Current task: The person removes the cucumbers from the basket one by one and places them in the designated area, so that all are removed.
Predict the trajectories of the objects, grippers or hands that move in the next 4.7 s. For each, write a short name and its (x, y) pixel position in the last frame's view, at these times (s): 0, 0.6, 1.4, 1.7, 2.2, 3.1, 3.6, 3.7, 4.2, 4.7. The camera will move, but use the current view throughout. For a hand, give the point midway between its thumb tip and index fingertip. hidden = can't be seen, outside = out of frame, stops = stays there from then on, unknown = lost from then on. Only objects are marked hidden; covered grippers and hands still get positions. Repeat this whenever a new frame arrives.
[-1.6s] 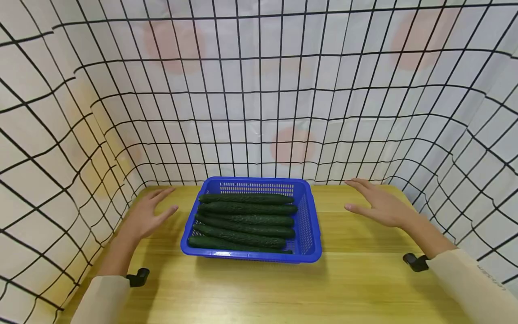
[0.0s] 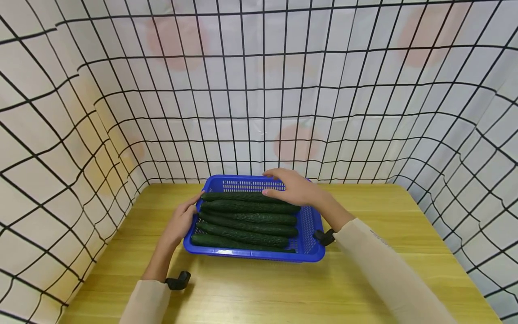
dark green cucumber: (248, 196) (248, 196) (249, 195) (249, 195) (249, 196) (259, 182) (293, 178) (300, 177) (339, 178) (367, 188)
right hand: (266, 182) (257, 192) (258, 198) (255, 196) (252, 196) (261, 182) (293, 178) (301, 177) (340, 178) (371, 188)

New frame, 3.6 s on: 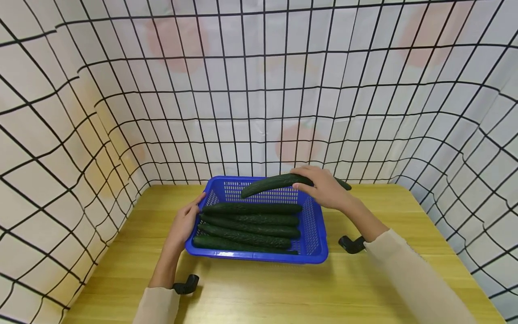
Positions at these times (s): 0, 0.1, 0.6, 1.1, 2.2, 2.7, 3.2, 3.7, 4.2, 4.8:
dark green cucumber: (295, 179) (301, 178) (341, 179) (370, 189) (368, 205) stops
right hand: (295, 179) (303, 178) (341, 179) (373, 189) (361, 204) (360, 203) (344, 188) (315, 178) (290, 177) (269, 182)

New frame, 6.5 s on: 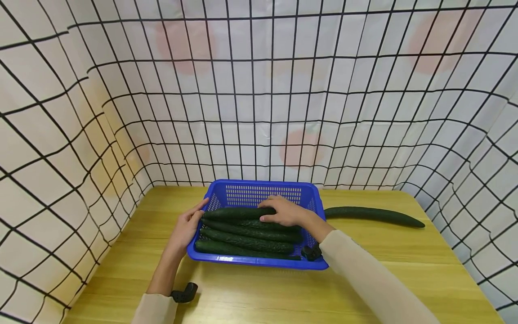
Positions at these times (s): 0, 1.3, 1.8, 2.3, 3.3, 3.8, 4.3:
dark green cucumber: (254, 213) (259, 192) (283, 189) (315, 192) (380, 209) (383, 219) (380, 223)
right hand: (262, 213) (264, 192) (287, 189) (319, 192) (380, 208) (380, 218) (376, 222)

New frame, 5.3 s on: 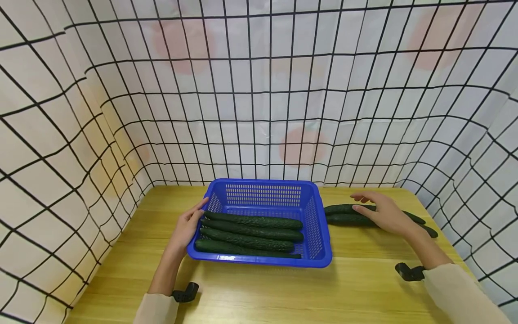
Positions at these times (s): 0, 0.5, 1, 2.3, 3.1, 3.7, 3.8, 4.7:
dark green cucumber: (254, 221) (254, 221) (254, 221) (254, 221) (254, 220) (256, 220) (257, 220) (261, 205)
right hand: (355, 201) (324, 190) (295, 185) (262, 207) (262, 218) (262, 221) (263, 220) (263, 204)

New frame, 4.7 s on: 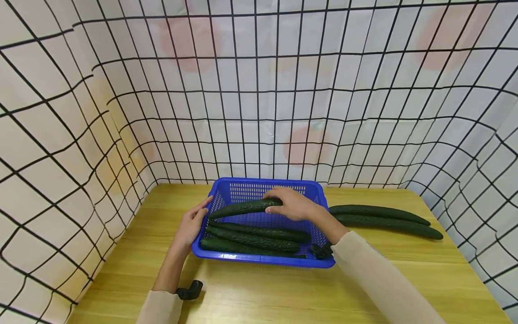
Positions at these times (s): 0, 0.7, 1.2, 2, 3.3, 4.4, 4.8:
dark green cucumber: (265, 204) (290, 196) (318, 196) (369, 199) (391, 231) stops
right hand: (267, 204) (294, 195) (321, 194) (370, 199) (389, 230) (375, 217) (351, 205)

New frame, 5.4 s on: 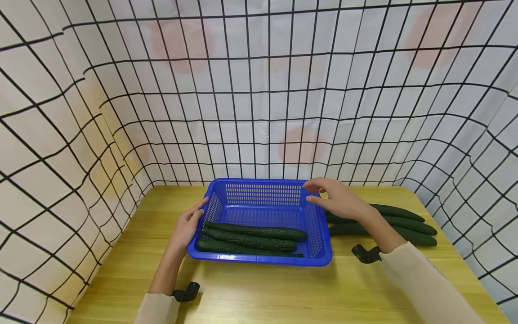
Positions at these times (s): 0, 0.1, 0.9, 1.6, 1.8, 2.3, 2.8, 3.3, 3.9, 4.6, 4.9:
dark green cucumber: (256, 231) (256, 231) (256, 231) (256, 231) (256, 231) (256, 231) (256, 231) (256, 230) (257, 221) (261, 202) (266, 200)
right hand: (308, 193) (301, 192) (272, 193) (257, 211) (257, 213) (258, 219) (261, 231) (262, 232) (258, 220) (257, 202) (261, 199)

